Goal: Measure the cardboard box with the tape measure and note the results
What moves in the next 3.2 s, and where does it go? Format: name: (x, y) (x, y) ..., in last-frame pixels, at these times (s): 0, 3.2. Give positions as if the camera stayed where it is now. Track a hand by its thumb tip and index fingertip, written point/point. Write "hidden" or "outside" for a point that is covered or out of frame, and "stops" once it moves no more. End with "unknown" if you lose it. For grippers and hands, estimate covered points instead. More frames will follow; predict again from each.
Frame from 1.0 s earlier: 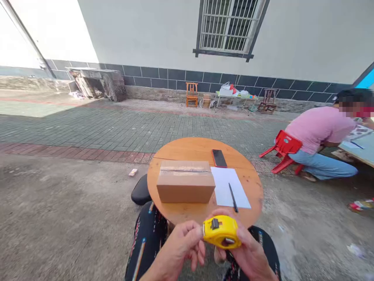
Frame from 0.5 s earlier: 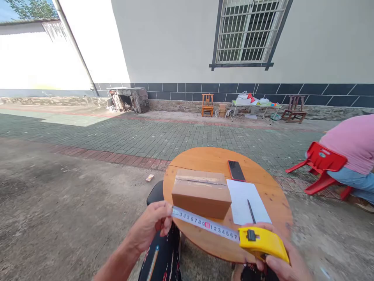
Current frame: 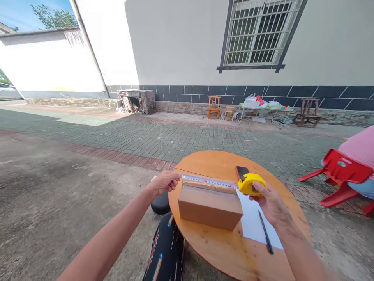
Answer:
yellow tape measure: (252, 185) (220, 247)
left hand: (182, 176)/(177, 181) (212, 175)/(207, 183)

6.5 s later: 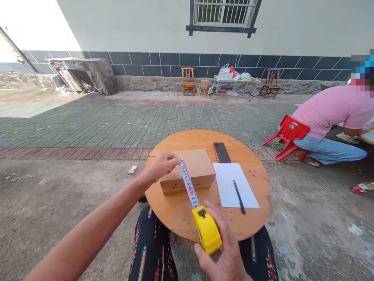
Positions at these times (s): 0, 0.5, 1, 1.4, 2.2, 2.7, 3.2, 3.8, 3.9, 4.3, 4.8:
yellow tape measure: (207, 229) (195, 196) (194, 199) (196, 200) (196, 196) (194, 205) (196, 231) (207, 228) (208, 209) (189, 163) (184, 164)
left hand: (183, 161)/(177, 166) (188, 148)/(182, 153) (188, 150)/(183, 153) (188, 152)/(185, 150) (187, 149)/(185, 147) (174, 154)/(176, 159) (170, 208)/(174, 209) (165, 240)/(169, 225) (161, 236)/(163, 221) (160, 239)/(161, 222) (160, 236)/(161, 222)
right hand: (203, 241)/(207, 210) (187, 204)/(197, 183) (182, 208)/(195, 185) (181, 206)/(195, 186) (182, 202)/(196, 183) (192, 213)/(200, 191) (201, 238)/(198, 218) (208, 236)/(209, 218) (208, 219)/(210, 202) (198, 170)/(187, 159) (199, 166)/(201, 154)

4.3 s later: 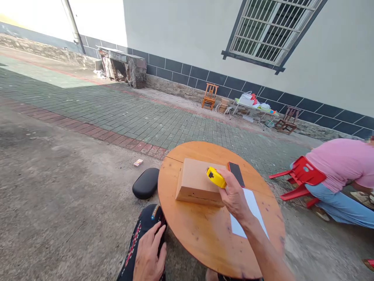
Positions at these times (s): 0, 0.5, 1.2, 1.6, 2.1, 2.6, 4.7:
yellow tape measure: (216, 177) (208, 176) stops
black pen: (252, 229) (252, 229) (252, 229) (252, 229) (253, 227) (281, 240) hidden
left hand: (161, 246)/(166, 228) (162, 243)/(166, 228) (163, 243)/(166, 229) (155, 251)/(157, 236) (149, 268)/(151, 252) (141, 275)/(145, 259) (248, 265)/(249, 250)
right hand: (223, 187)/(214, 172) (222, 183)/(224, 171) (227, 203)/(231, 191) (272, 274)/(264, 268) (258, 239)/(253, 232) (286, 255)/(274, 252) unknown

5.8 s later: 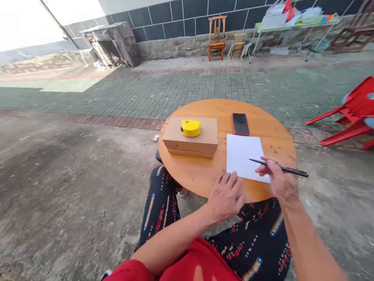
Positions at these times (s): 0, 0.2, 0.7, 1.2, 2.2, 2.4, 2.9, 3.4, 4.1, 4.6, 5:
black pen: (279, 168) (266, 167) (263, 170) (256, 171) (252, 173) (252, 173) (252, 173) (256, 173) (254, 174) (255, 174) (259, 173)
left hand: (243, 197)/(241, 182) (241, 195)/(240, 181) (239, 197)/(240, 183) (239, 192)/(240, 182) stops
right hand: (264, 161)/(260, 160) (252, 161)/(251, 162) (248, 163)/(247, 168) (241, 166)/(241, 170) (239, 167)/(237, 171) (239, 167)/(237, 171) (239, 168)/(237, 172) (243, 167)/(241, 171) (240, 168)/(238, 172) (241, 168)/(239, 172) (244, 167)/(242, 171)

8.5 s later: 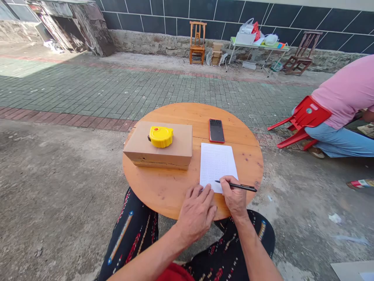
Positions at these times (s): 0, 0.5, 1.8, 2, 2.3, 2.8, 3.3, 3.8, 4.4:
black pen: (236, 185) (235, 185) (238, 185) (239, 186) (229, 178) (221, 176) (216, 174) (231, 173) (232, 175)
right hand: (222, 179)/(220, 184) (222, 179)/(220, 183) (224, 177)/(222, 181) (226, 175)/(225, 172) (226, 174)/(221, 164) (234, 176)/(221, 165) (219, 176)/(219, 170) (234, 178)/(232, 172) (238, 177)/(236, 173)

